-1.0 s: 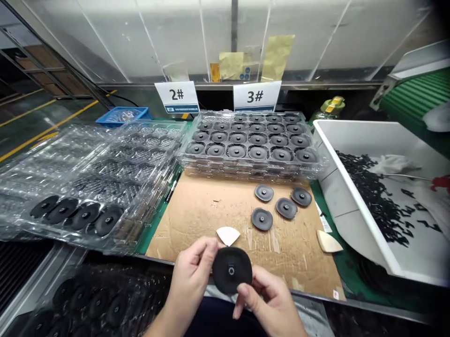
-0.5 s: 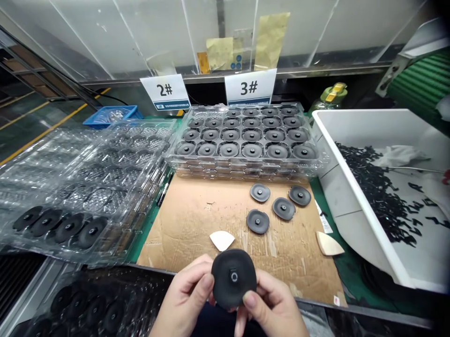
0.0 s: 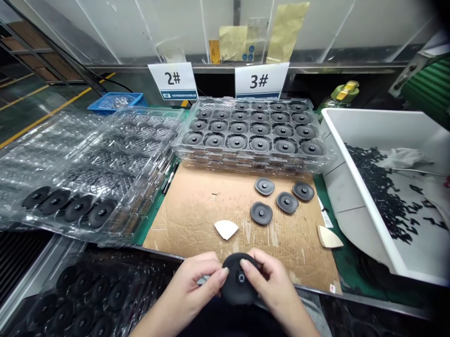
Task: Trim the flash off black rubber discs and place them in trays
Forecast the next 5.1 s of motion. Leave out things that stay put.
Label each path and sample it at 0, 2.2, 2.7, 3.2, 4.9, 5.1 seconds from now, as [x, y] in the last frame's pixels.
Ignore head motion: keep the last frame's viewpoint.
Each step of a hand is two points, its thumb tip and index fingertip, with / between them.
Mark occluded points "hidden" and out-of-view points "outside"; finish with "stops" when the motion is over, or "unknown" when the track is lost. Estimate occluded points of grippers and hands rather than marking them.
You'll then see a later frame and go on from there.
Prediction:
black rubber disc: hidden hidden [263, 244] [211, 228] [226, 297] [225, 277]
cream fan-shaped sponge: [226, 228] [226, 228] [226, 228] [226, 228] [210, 260] [263, 239]
left hand: [227, 274]/[215, 301] [186, 205]/[191, 199] unknown
right hand: [240, 262]/[247, 280] [433, 120]/[431, 84] [272, 257]/[244, 235] [238, 230]/[235, 219] [240, 280]/[217, 270] [267, 243]/[256, 230]

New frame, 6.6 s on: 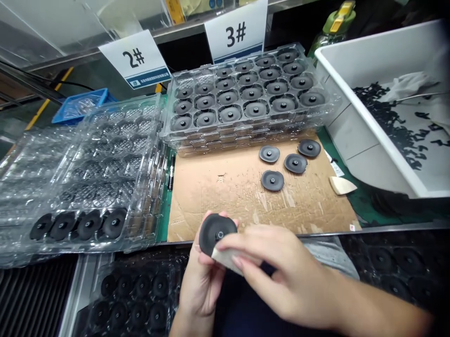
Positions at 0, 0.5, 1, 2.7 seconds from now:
black rubber disc: [218, 235] [235, 254] [236, 255] [215, 228]
cream fan-shaped sponge: [227, 258] [235, 224] [243, 201] [200, 251]
left hand: [214, 248]/[213, 215] [228, 247]/[231, 219] [217, 269]/[233, 225] [204, 245]/[212, 216]
right hand: [227, 256]/[204, 249] [256, 246]/[232, 237] [259, 210]/[238, 202] [216, 260]/[192, 246]

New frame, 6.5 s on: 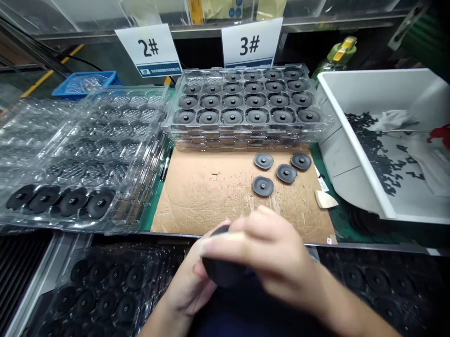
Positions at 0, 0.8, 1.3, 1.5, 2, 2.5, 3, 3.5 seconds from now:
black rubber disc: hidden [194, 228] [170, 238] [166, 239] [158, 239] [169, 242] [225, 254] [252, 291]
cream fan-shaped sponge: [205, 245] [185, 246] [196, 232] [137, 258] [205, 204] [212, 200] stops
right hand: [238, 247]/[213, 243] [190, 261]/[167, 245] [191, 240]/[176, 224] [132, 261]/[114, 267] [201, 199]/[193, 195] [218, 229]/[204, 230] [245, 260]/[235, 236] [279, 320]/[273, 306]

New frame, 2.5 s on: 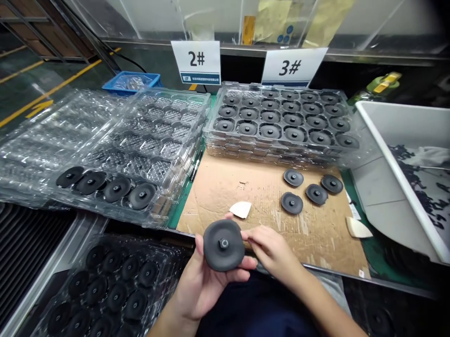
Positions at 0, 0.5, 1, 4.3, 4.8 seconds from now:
black rubber disc: [224, 245] [283, 268] [317, 313] hidden hidden
left hand: [199, 236]/[228, 217] [287, 295]/[252, 225] outside/[310, 262] unknown
right hand: [252, 239]/[239, 237] [303, 278]/[293, 251] outside/[347, 334] unknown

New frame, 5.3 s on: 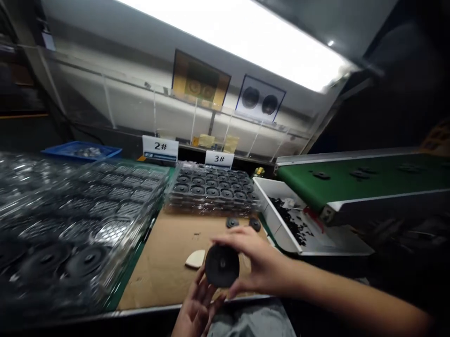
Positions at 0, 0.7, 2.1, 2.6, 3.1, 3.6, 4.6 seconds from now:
black rubber disc: [222, 265] [184, 285] [230, 254] [244, 257] [220, 260] [195, 264] [200, 263]
cream fan-shaped sponge: [195, 258] [195, 258] [232, 245] [253, 246] [222, 242] [213, 267] [207, 259]
right hand: [230, 294]/[214, 237] [199, 275]/[196, 247] [242, 254]/[235, 241] [258, 256]/[249, 246] [236, 244]/[225, 244] [216, 276]/[211, 261] [208, 260]/[195, 260]

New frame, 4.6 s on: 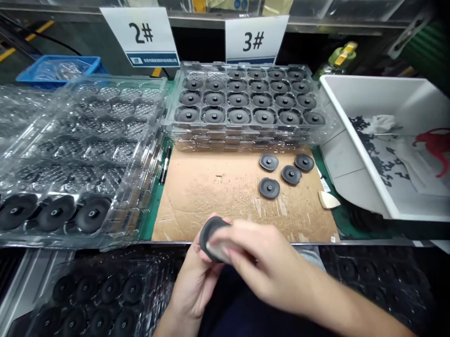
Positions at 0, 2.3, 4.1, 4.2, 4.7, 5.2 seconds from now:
black rubber disc: [214, 236] [249, 252] hidden [233, 248] [265, 245] [273, 257]
cream fan-shaped sponge: [219, 250] [254, 224] [235, 235] [234, 225] [282, 218] [274, 236]
left hand: [215, 243]/[216, 223] [252, 258]/[248, 235] unknown
right hand: [220, 253]/[200, 250] [271, 238]/[245, 232] [259, 232]/[235, 231] [260, 222]/[237, 224] [288, 223]/[275, 210] [302, 243]/[276, 242]

